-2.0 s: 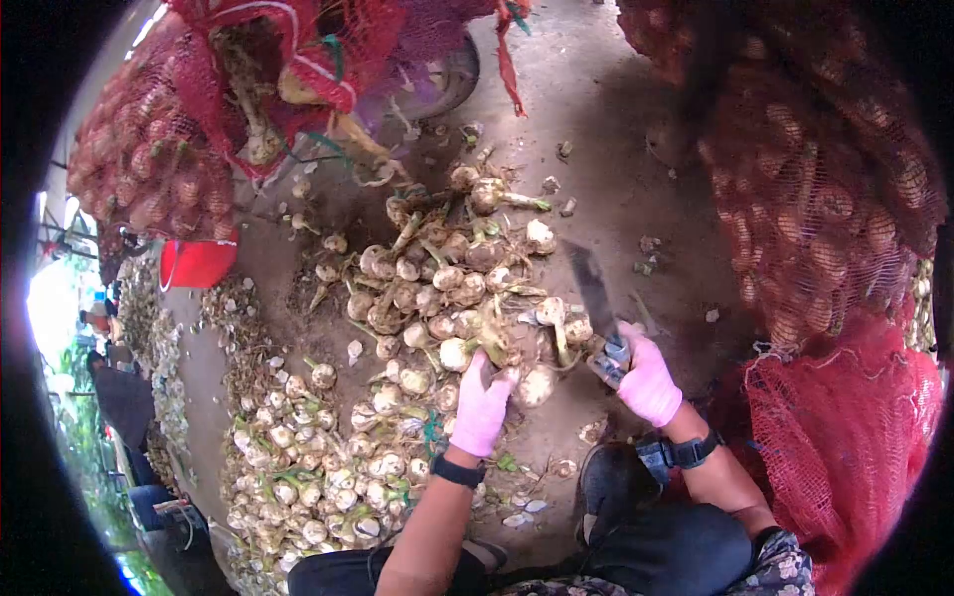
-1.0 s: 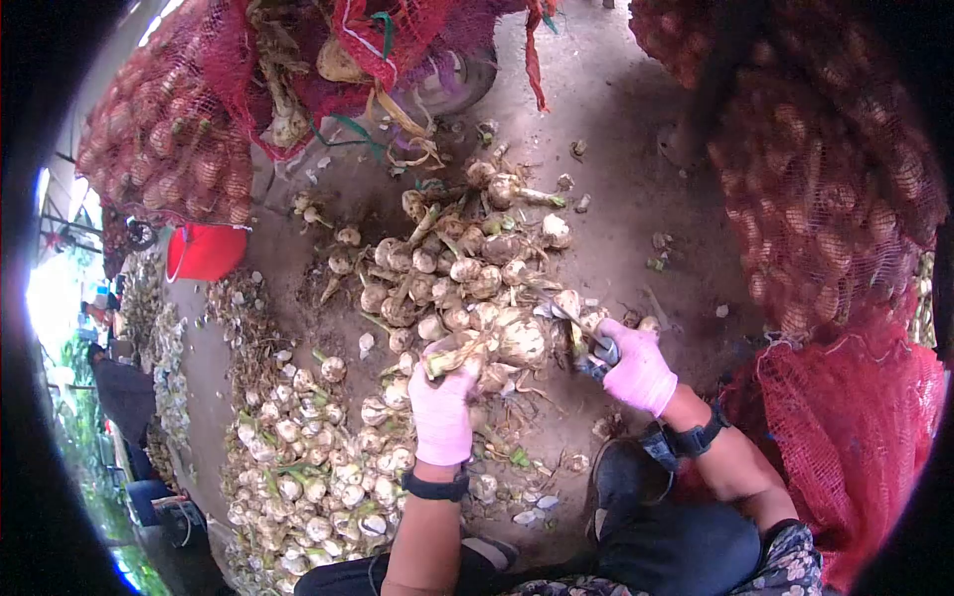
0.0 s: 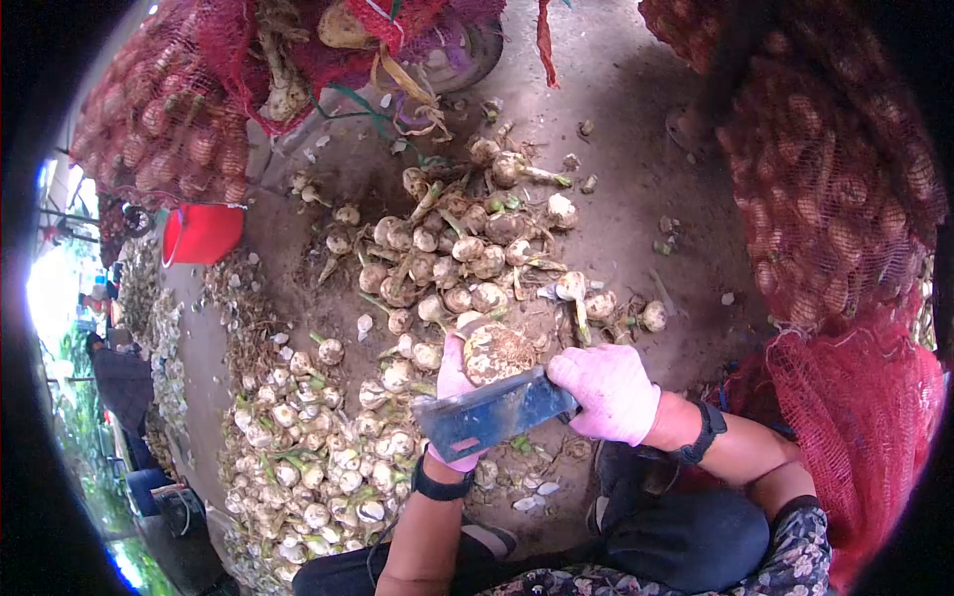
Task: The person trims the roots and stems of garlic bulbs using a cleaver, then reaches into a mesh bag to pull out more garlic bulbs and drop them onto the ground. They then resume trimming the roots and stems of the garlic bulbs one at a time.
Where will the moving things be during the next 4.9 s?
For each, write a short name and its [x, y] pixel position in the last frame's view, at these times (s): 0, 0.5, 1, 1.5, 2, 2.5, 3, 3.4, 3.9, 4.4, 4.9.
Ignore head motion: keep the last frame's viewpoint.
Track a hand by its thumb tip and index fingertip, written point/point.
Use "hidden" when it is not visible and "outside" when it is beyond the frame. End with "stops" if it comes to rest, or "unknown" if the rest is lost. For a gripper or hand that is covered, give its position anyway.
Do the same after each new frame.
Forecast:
metal cleaver: [492, 413] [539, 333] [553, 273] [571, 311] [470, 377] [514, 318] [468, 391] [461, 412] [469, 390] [464, 411] [521, 310]
garlic bulb: [499, 355] [501, 378] hidden hidden hidden hidden hidden hidden hidden hidden hidden
garlic bulb: [470, 322] [470, 322] [470, 322] [481, 326] [474, 331] [465, 339] [462, 354] [463, 364] [479, 359] [470, 369] [501, 392]
left hand: [458, 342]/[498, 326] [489, 364]/[505, 344] [294, 450]/[258, 441] [491, 337]/[479, 312] [487, 376]/[479, 351] [446, 370]/[440, 349] [504, 387]/[461, 344] [500, 377]/[457, 343] [511, 391]/[476, 343] [513, 393]/[468, 350] [529, 408]/[493, 367]
right hand: [571, 408]/[562, 381] [581, 350]/[576, 334] [568, 315]/[579, 296] [575, 337]/[590, 322] [546, 380]/[536, 363] [563, 355]/[561, 336] [552, 390]/[540, 369] [552, 406]/[537, 385] [552, 395]/[538, 375] [546, 410]/[532, 386] [580, 333]/[570, 313]

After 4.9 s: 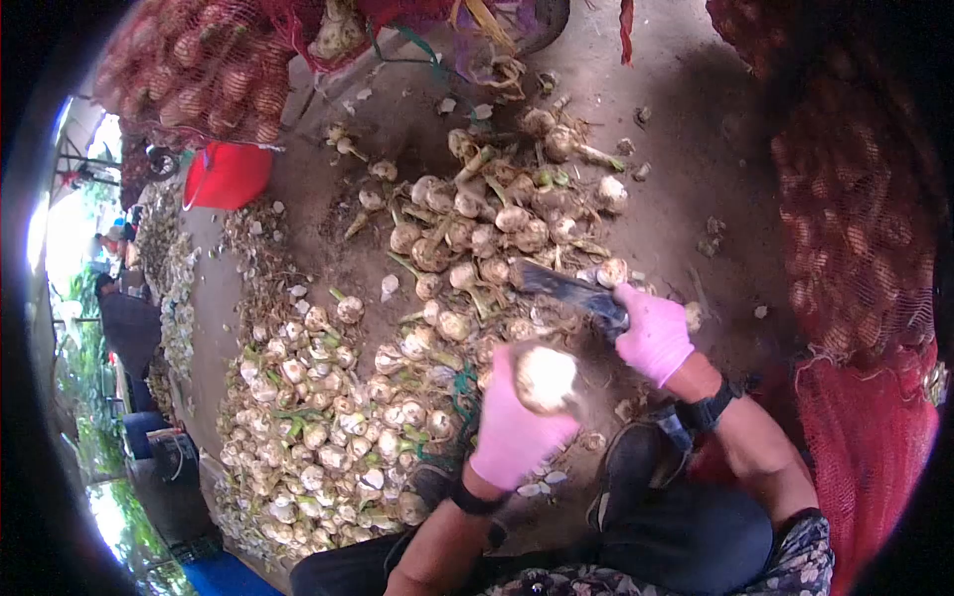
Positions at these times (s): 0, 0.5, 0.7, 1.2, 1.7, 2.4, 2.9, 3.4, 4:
metal cleaver: [563, 291] [591, 267] [604, 291] [543, 335] [554, 318] [493, 394] [560, 348] [589, 284] [578, 328]
garlic bulb: [496, 347] [496, 347] [499, 350] [508, 359] [493, 351] [512, 344] [526, 378] [305, 411] hidden
garlic bulb: [520, 329] [520, 329] [520, 329] [520, 329] [520, 329] [520, 329] [520, 329] [520, 329] [502, 344]
left hand: [563, 396]/[533, 348] [381, 373]/[362, 360] [538, 357]/[515, 310] [537, 366]/[512, 334] [521, 363]/[489, 326] [534, 368]/[498, 314] [554, 390]/[538, 351] [297, 399]/[297, 396] [515, 358]/[492, 321]
right hand: [620, 323]/[613, 301] [610, 317]/[619, 299] [611, 328]/[622, 310] [591, 365]/[601, 353] [594, 359]/[593, 336] [575, 393]/[565, 370] [597, 348]/[591, 330] [611, 327]/[617, 308] [587, 353]/[595, 337]

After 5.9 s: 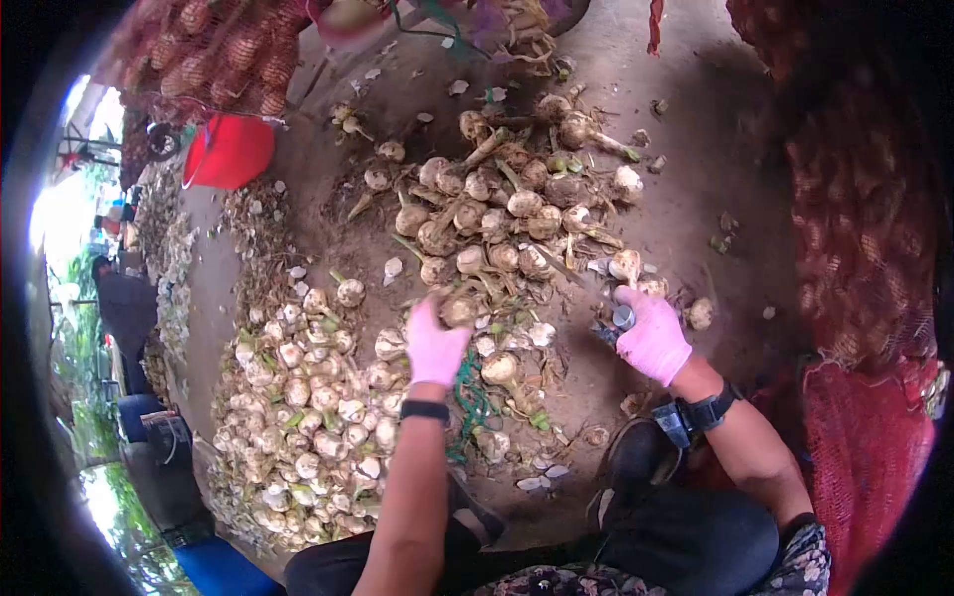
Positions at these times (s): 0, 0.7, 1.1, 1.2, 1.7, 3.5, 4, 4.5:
metal cleaver: [578, 283] [568, 303] [530, 343] [553, 342] [564, 304] [583, 286] [566, 316] [587, 289]
garlic bulb: [456, 311] [506, 330] [498, 332] [496, 333] [482, 338] hidden hidden hidden
garlic bulb: [499, 368] [499, 368] [499, 368] [499, 368] [499, 368] [499, 368] [520, 348] [510, 347]
left hand: [441, 324]/[430, 304] [500, 351]/[482, 322] [539, 358]/[534, 335] [534, 364]/[528, 335] [510, 346]/[505, 318] [460, 383]/[457, 364] [520, 362]/[507, 333] [515, 364]/[506, 328]
right hand: [609, 325]/[614, 306] [612, 352]/[613, 333] [598, 357]/[592, 340] [617, 341]/[609, 323] [611, 349]/[605, 324] [614, 328]/[615, 305] [599, 350]/[607, 338] [628, 336]/[623, 317]

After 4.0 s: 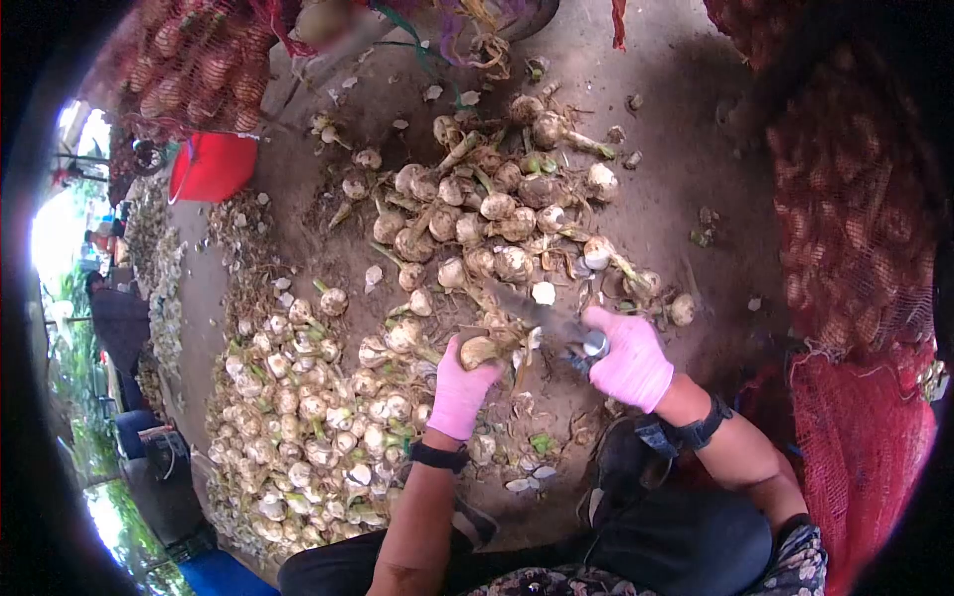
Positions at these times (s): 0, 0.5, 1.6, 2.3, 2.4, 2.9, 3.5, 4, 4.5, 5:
metal cleaver: [540, 317] [563, 289] [476, 399] [545, 287] [552, 288] [548, 299] [476, 370] [543, 300] [505, 373] [556, 301]
garlic bulb: [479, 353] [450, 355] [444, 351] [336, 362] [293, 383] hidden hidden hidden hidden hidden
garlic bulb: [420, 302] [420, 302] [420, 302] [420, 302] [420, 302] [422, 310] [479, 333] [517, 376] [423, 366] [351, 354]
left hand: [498, 364]/[484, 336] [490, 367]/[480, 332] [520, 374]/[482, 317] [363, 371]/[357, 357] [274, 381]/[280, 369] [437, 330]/[410, 301] [449, 345]/[475, 330] [550, 399]/[513, 338] [448, 349]/[465, 333] [378, 347]/[385, 342]
right hand: [575, 350]/[583, 338] [605, 335]/[600, 316] [562, 400]/[549, 372] [594, 331]/[591, 309] [598, 330]/[595, 307] [580, 343]/[585, 325] [559, 379]/[545, 352] [594, 321]/[592, 309] [570, 377]/[561, 356] [598, 335]/[596, 318]

